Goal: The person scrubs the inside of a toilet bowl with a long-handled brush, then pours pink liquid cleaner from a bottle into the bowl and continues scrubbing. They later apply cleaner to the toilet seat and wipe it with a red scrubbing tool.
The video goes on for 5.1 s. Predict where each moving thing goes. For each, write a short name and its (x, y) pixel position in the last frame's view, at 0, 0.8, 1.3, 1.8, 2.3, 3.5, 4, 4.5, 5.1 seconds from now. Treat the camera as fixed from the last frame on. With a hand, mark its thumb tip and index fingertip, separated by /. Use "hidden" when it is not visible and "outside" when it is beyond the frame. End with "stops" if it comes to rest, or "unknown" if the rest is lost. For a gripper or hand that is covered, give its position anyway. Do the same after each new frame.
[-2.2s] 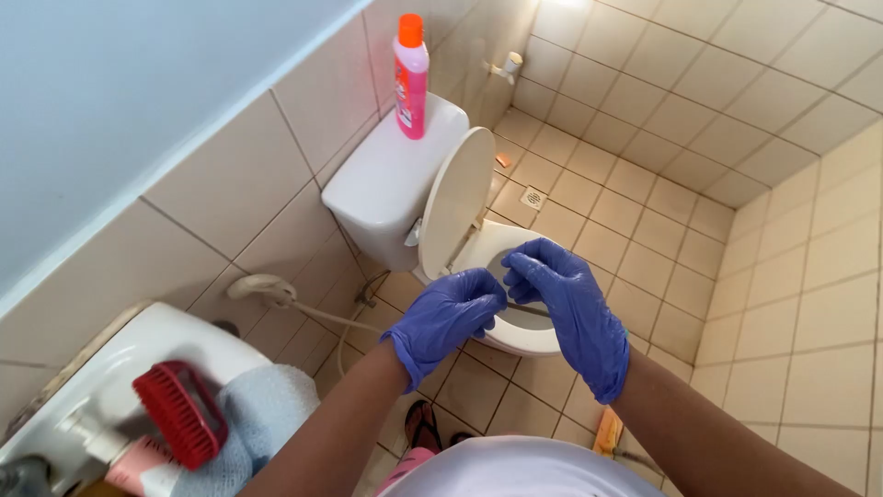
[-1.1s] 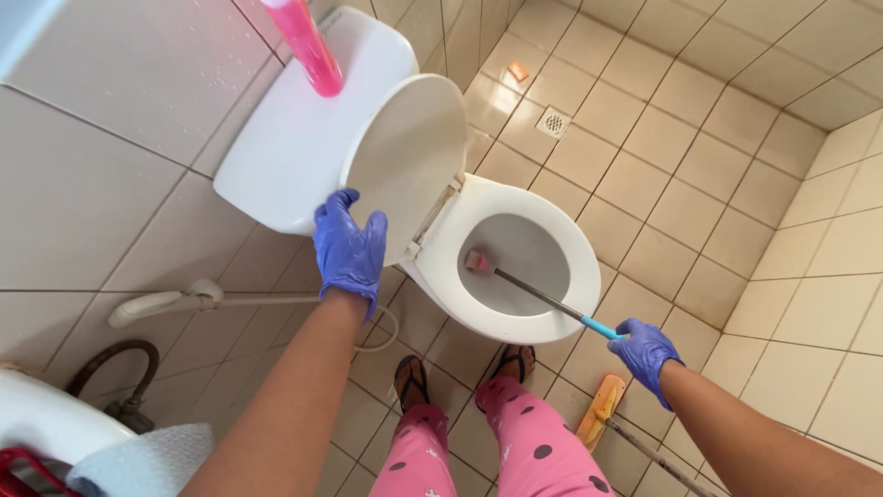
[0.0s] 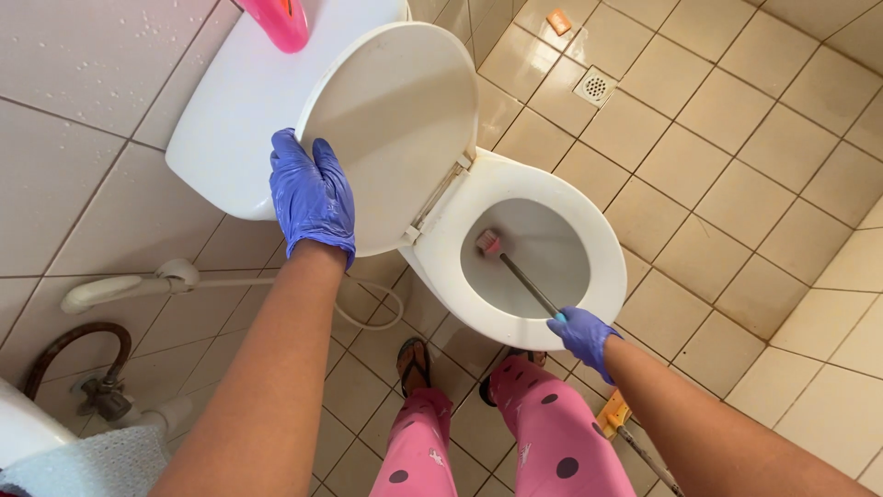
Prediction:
long-handled toilet brush with pink head: (531, 287) (535, 322) (510, 322) (494, 301) (491, 301) (537, 287) (566, 313) (513, 319) (526, 321)
pink cleaner bottle: (279, 18) (279, 18) (279, 18) (279, 18) (279, 18) (279, 18) (279, 18) (279, 18) (296, 36)
left hand: (319, 143)/(299, 136) (361, 114)/(355, 110) (364, 123)/(363, 113) (371, 160)/(365, 115) (365, 144)/(356, 103) (344, 122)/(359, 135) (322, 122)/(345, 161) (276, 128)/(316, 161) (351, 1)/outside
right hand: (550, 326)/(554, 327) (566, 415)/(567, 390) (525, 408)/(531, 361) (539, 403)/(544, 382) (515, 374)/(516, 337) (570, 359)/(569, 319) (612, 350)/(605, 335) (550, 356)/(542, 345) (561, 348)/(556, 327)

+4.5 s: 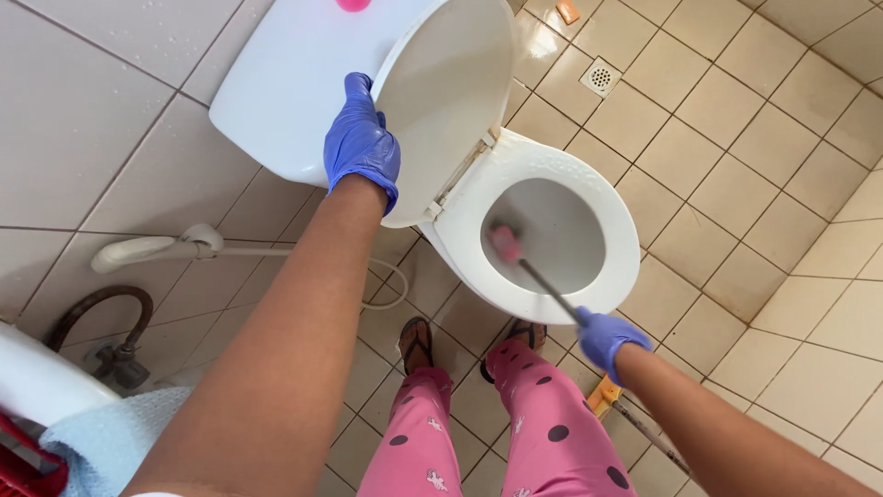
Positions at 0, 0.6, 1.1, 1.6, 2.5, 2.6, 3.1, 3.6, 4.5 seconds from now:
long-handled toilet brush with pink head: (549, 289) (562, 291) (584, 303) stops
pink cleaner bottle: (353, 4) outside hidden hidden (521, 279) (523, 282) (539, 295) (530, 305) (536, 311)
orange bottle cap: hidden hidden hidden hidden (588, 184) (588, 193) (604, 224) (597, 245) (705, 239)
left hand: (362, 74)/(391, 113) outside unknown
right hand: (583, 325)/(573, 316) (595, 319)/(589, 299) (596, 245)/(587, 226) (526, 15)/outside (555, 203)/(567, 185) (556, 217)/(562, 191) (576, 245)/(588, 229) (589, 279)/(570, 240) (681, 256)/(691, 213)

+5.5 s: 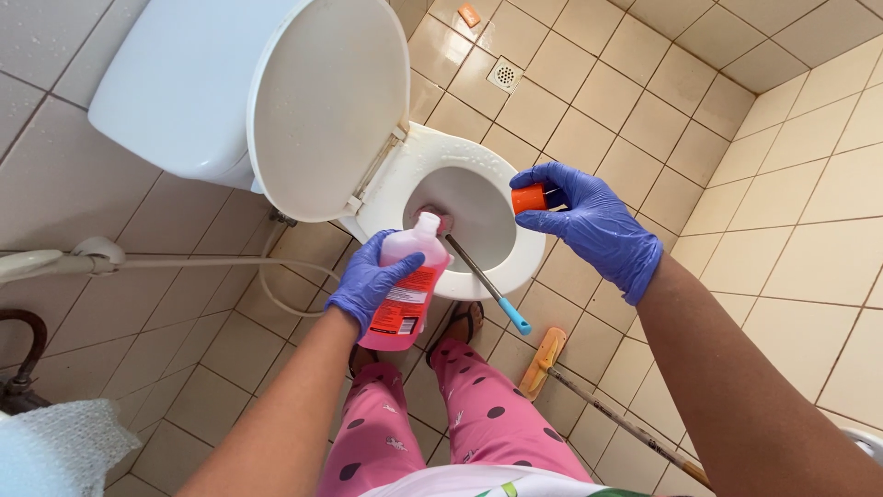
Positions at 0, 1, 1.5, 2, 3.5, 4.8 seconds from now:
pink cleaner bottle: (407, 284) (438, 263) (418, 259) (398, 255) (176, 52) outside
orange bottle cap: (528, 199) (476, 210) (451, 212) (420, 194) outside hidden
left hand: (434, 257)/(415, 239) (466, 253)/(453, 212) (445, 249)/(433, 208) (422, 245)/(407, 201) (133, 22)/outside outside
right hand: (513, 221)/(515, 180) (467, 215)/(466, 183) (438, 191)/(453, 196) (387, 224)/(406, 193) (330, 143)/(330, 153) (517, 299)/(523, 299)

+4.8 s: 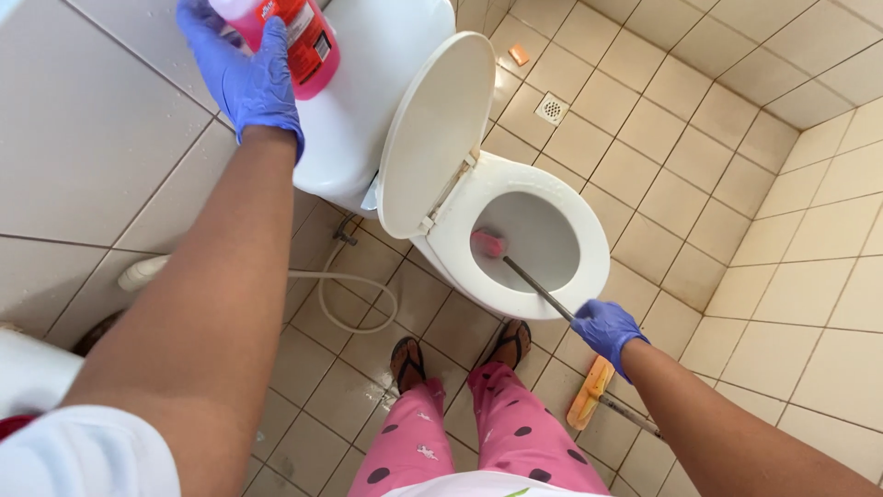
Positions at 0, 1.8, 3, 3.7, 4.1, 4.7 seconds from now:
long-handled toilet brush with pink head: (538, 289) (550, 277) (508, 263) (552, 284) (511, 281) (505, 269)
pink cleaner bottle: (287, 33) hidden (292, 50) stops
left hand: (268, 27)/outside (354, 175)/(369, 168) (352, 93)/(375, 118) (338, 105)/(361, 137) (335, 99)/(365, 128) (373, 162)/(350, 120)
right hand: (573, 319)/(576, 319) (587, 316)/(567, 302) (526, 279)/(531, 285) (590, 311)/(569, 295) (551, 308)/(531, 294) (517, 285)/(523, 296)

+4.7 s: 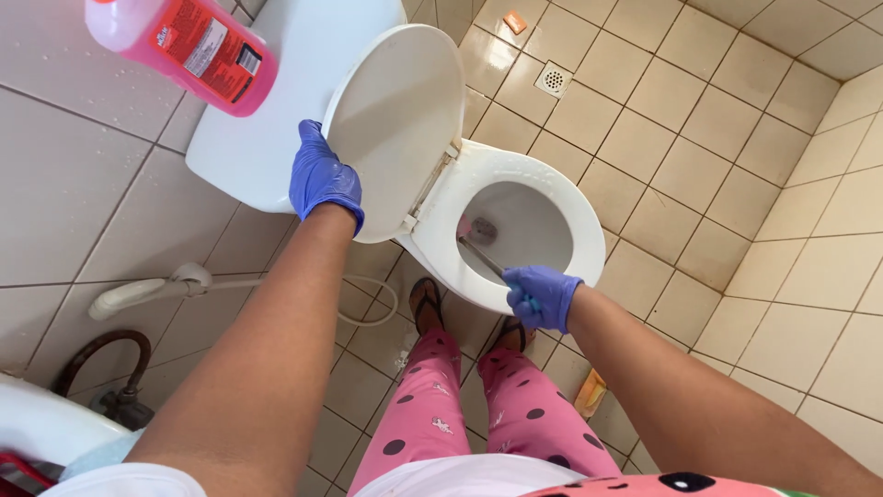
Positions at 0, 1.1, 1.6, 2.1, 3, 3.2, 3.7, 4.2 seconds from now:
long-handled toilet brush with pink head: (491, 265) (542, 265) (493, 227) (492, 243) (480, 257) (482, 254) (513, 232) (535, 271)
left hand: (338, 168)/(310, 126) (317, 163)/(299, 122) (322, 158)/(305, 121) (323, 156)/(312, 121) (329, 157)/(317, 123) (331, 155)/(324, 120) (324, 173)/(316, 120) (318, 170)/(310, 118)
right hand: (504, 281)/(510, 292) (579, 309)/(562, 286) (512, 236)/(521, 239) (504, 264)/(505, 270) (491, 288)/(501, 289) (497, 293)/(502, 285) (535, 251)/(525, 242) (601, 296)/(593, 287)

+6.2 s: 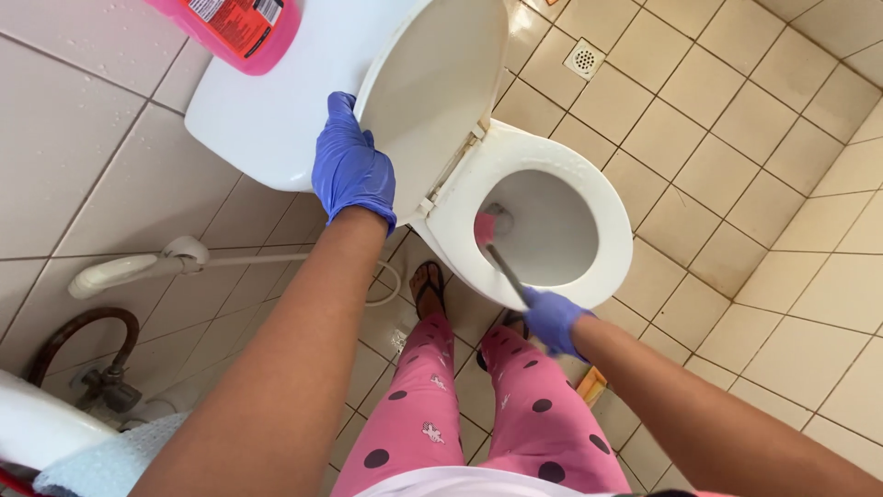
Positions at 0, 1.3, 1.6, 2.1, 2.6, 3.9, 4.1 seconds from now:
long-handled toilet brush with pink head: (509, 275) (510, 270) (577, 281) (543, 231) (564, 287) (613, 288) (639, 305)
left hand: (372, 142)/(363, 107) (358, 108)/(375, 119) (368, 123)/(364, 103) (375, 131)/(364, 101) (368, 129)/(357, 102) (522, 277)/(516, 254) (525, 284)/(510, 260)
right hand: (531, 313)/(527, 297) (518, 280)/(528, 307) (622, 327)/(601, 305) (558, 252)/(580, 261) (597, 331)/(585, 320) (656, 355)/(641, 339) (696, 380)/(670, 360)

